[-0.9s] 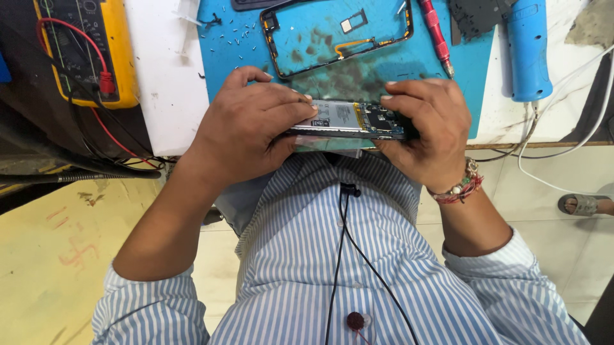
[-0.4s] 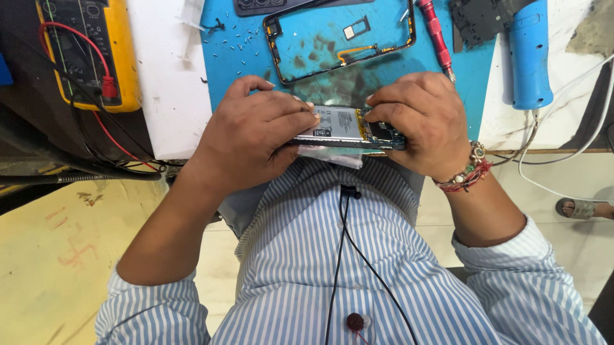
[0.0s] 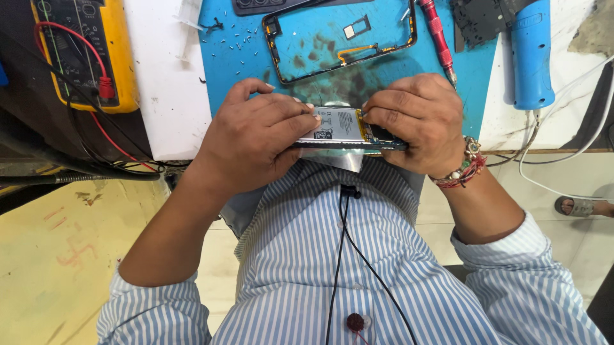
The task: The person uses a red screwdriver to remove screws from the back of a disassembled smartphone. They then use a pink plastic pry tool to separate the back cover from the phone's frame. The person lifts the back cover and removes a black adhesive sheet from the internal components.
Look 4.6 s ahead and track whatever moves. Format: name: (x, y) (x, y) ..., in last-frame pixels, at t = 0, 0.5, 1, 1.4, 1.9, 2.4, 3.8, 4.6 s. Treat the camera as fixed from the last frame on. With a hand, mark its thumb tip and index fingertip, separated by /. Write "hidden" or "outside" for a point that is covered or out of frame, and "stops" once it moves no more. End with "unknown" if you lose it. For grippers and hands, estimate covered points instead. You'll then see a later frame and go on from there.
opened smartphone with exposed battery: (335, 127) (331, 131) (377, 130) (368, 149) (368, 155) (371, 153) (367, 152) (378, 163)
left hand: (303, 149)/(315, 121) (299, 137)/(317, 123) (351, 171)/(341, 120) (354, 168)/(365, 158) (358, 173)/(364, 157) (360, 172)/(368, 158) (359, 174)/(365, 152) (364, 186)/(373, 161)
right hand: (377, 133)/(370, 115) (383, 138)/(405, 102) (439, 129)/(422, 116) (418, 125)/(436, 106) (389, 153)/(402, 148) (404, 139)/(410, 110) (371, 158)/(381, 148) (374, 168)/(390, 163)

